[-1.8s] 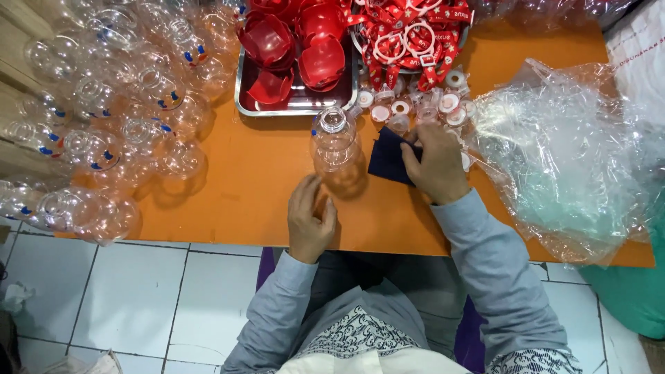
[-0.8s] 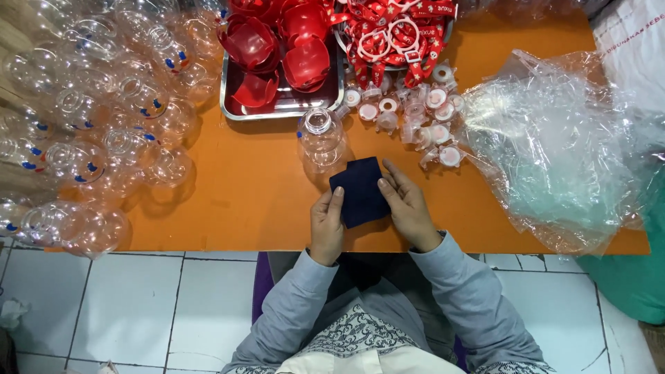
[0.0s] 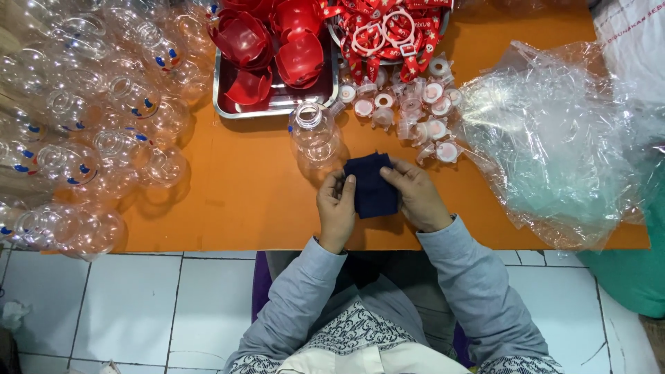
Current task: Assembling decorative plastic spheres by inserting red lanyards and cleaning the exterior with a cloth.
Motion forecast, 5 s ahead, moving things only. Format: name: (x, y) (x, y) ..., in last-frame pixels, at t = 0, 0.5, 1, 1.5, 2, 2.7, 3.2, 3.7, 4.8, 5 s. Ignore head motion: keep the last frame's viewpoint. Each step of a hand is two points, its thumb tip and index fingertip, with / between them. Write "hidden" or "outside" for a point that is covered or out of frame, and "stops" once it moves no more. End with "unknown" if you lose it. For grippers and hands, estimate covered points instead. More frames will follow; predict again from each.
clear snowman-shaped plastic bottle: (314, 138) (314, 138) (308, 124) (307, 126) (311, 131) (323, 123) (324, 128) (325, 123) (333, 129) (332, 125)
dark navy cloth: (371, 186) (381, 173) (310, 105) (306, 102) (310, 104) (345, 93) (342, 90) (325, 92) (343, 98) (344, 91)
left hand: (351, 175)/(356, 174) (325, 185)/(315, 165) (305, 115)/(299, 93) (290, 107)/(306, 94) (293, 110)/(313, 102) (308, 119)/(307, 97) (336, 140)/(322, 100) (328, 126)/(330, 104) (348, 155)/(317, 78) (353, 154)/(308, 73)
right hand: (379, 169)/(375, 158) (384, 159)/(380, 156) (308, 129)/(308, 94) (303, 138)/(298, 102) (306, 139)/(298, 105) (341, 114)/(340, 87) (345, 107)/(329, 89) (329, 122)/(315, 96) (334, 116)/(330, 103) (332, 113)/(329, 105)

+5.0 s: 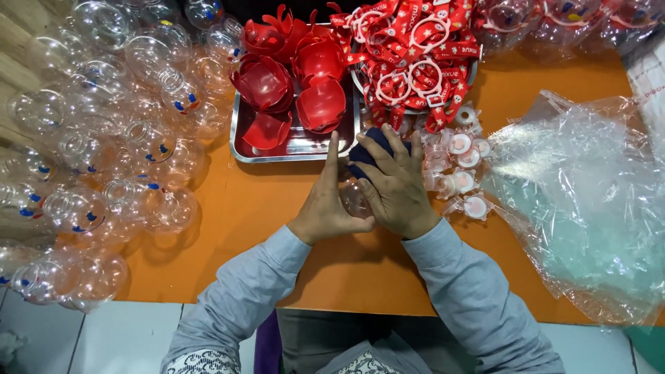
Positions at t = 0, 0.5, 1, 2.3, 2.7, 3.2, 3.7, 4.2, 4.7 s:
clear snowman-shaped plastic bottle: (356, 187) (347, 179) (354, 162) (346, 173) (343, 174) (345, 179) (362, 190) (353, 182) (345, 183)
dark navy cloth: (370, 153) (365, 159) (373, 161) (373, 163) (371, 172) (376, 176) (395, 156) (379, 149) (353, 158)
left hand: (377, 218)/(333, 133) (334, 189)/(322, 132) (326, 165)/(341, 148) (329, 163)/(339, 141) (327, 163)/(335, 140) (329, 176)/(346, 150) (350, 186)/(358, 152) (338, 178)/(343, 145) (334, 173)/(345, 159)
right hand: (357, 177)/(353, 164) (368, 193)/(349, 160) (366, 189)/(366, 158) (383, 172)/(369, 167) (372, 180)/(370, 169) (377, 183)/(367, 174) (398, 160)/(382, 159) (377, 172)/(363, 150) (359, 184)/(351, 157)

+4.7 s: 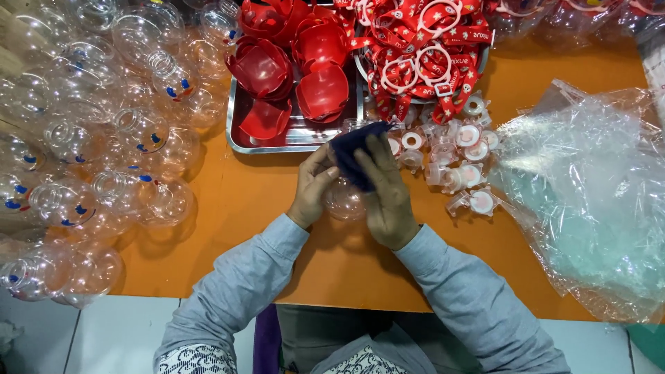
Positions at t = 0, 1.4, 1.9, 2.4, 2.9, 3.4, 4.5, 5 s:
clear snowman-shaped plastic bottle: (348, 179) (354, 177) (356, 174) (356, 176) (354, 178) (353, 181) (350, 182) (365, 195)
dark navy cloth: (357, 153) (375, 143) (381, 141) (376, 142) (361, 142) (354, 150) (358, 146) (379, 156)
left hand: (337, 168)/(348, 153) (334, 157)/(350, 147) (335, 151)/(353, 143) (336, 152)/(359, 154) (336, 147)/(360, 147) (331, 147)/(355, 146) (332, 152)/(354, 155) (357, 182)/(350, 132)
right hand: (363, 181)/(355, 151) (379, 168)/(367, 139) (380, 155)/(366, 166) (383, 164)/(368, 141) (372, 175)/(367, 139) (369, 181)/(350, 161) (361, 182)/(349, 153) (400, 147)/(376, 162)

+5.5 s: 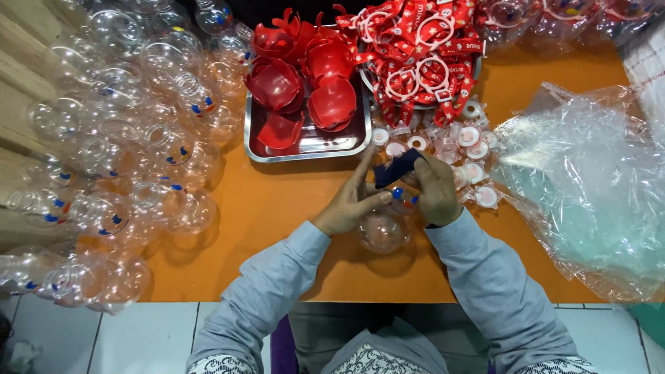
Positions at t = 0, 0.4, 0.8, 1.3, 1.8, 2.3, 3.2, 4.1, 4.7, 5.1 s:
clear snowman-shaped plastic bottle: (390, 211) (374, 191) (372, 175) (375, 178) (369, 180) (366, 177) (375, 178) (382, 174) stops
dark navy cloth: (397, 168) (382, 153) (393, 141) (402, 149) (373, 178) (391, 165) (385, 190) (408, 178) (418, 165) (417, 166)
left hand: (396, 197)/(379, 138) (375, 184)/(364, 142) (361, 172)/(357, 136) (360, 170)/(362, 141) (354, 160)/(359, 147) (351, 158)/(360, 149) (369, 175)/(368, 152) (379, 176)/(372, 149) (366, 168)/(367, 137) (375, 170)/(371, 144)
right hand: (422, 159)/(410, 165) (390, 187)/(375, 156) (403, 168)/(390, 170) (413, 167)/(399, 165) (375, 198)/(374, 192) (401, 175)/(391, 176) (388, 201)/(387, 192) (407, 194)/(406, 180) (422, 178)/(410, 172) (424, 177)/(409, 175)

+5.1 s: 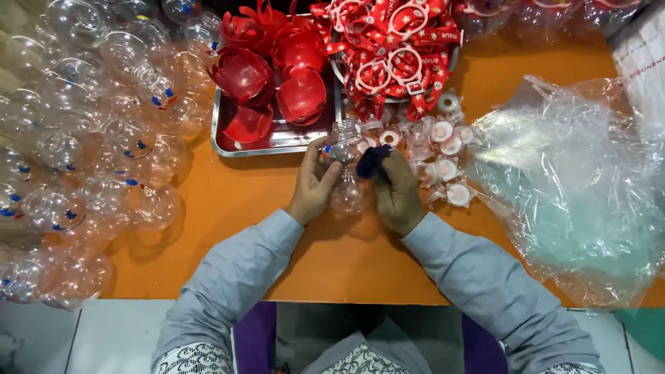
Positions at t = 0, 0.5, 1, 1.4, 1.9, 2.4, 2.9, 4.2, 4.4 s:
dark navy cloth: (373, 161) (379, 157) (378, 160) (370, 169) (375, 166) (376, 166) (367, 173) (382, 160) (370, 166)
left hand: (334, 165)/(332, 138) (335, 162)/(339, 134) (348, 175)/(336, 129) (348, 175)/(342, 140) (338, 165)/(337, 129) (337, 173)/(338, 137) (346, 170)/(341, 133) (339, 169)/(346, 143) (338, 164)/(352, 146)
right hand: (380, 173)/(366, 170) (388, 165)/(372, 166) (386, 168)/(371, 168) (380, 174)/(365, 174) (373, 172)/(366, 174) (378, 174)/(367, 173) (368, 179)/(362, 178) (380, 166)/(373, 165) (371, 177)/(367, 170)

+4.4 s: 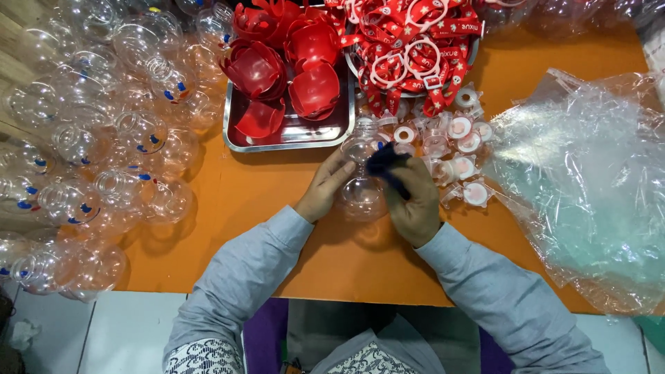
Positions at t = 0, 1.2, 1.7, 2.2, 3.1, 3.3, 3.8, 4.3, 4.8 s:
clear snowman-shaped plastic bottle: (364, 173) (365, 190) (374, 179) (373, 177) (369, 220) (366, 212) (362, 203) (353, 170) (360, 164)
dark navy cloth: (386, 166) (367, 158) (401, 141) (403, 148) (382, 170) (376, 170) (374, 174) (378, 172) (363, 183)
left hand: (352, 164)/(366, 145) (365, 183)/(368, 144) (368, 179)/(363, 135) (355, 165)/(362, 142) (375, 202)/(382, 165) (369, 189)/(374, 157) (344, 174)/(359, 145) (320, 157)/(331, 139) (338, 158)/(342, 134)
right hand: (386, 177)/(382, 171) (377, 193)/(361, 165) (404, 172)/(394, 141) (389, 176)/(389, 143) (398, 169)/(383, 167) (384, 191)/(374, 168) (369, 208)/(353, 176) (391, 188)/(379, 167) (375, 194)/(359, 178)

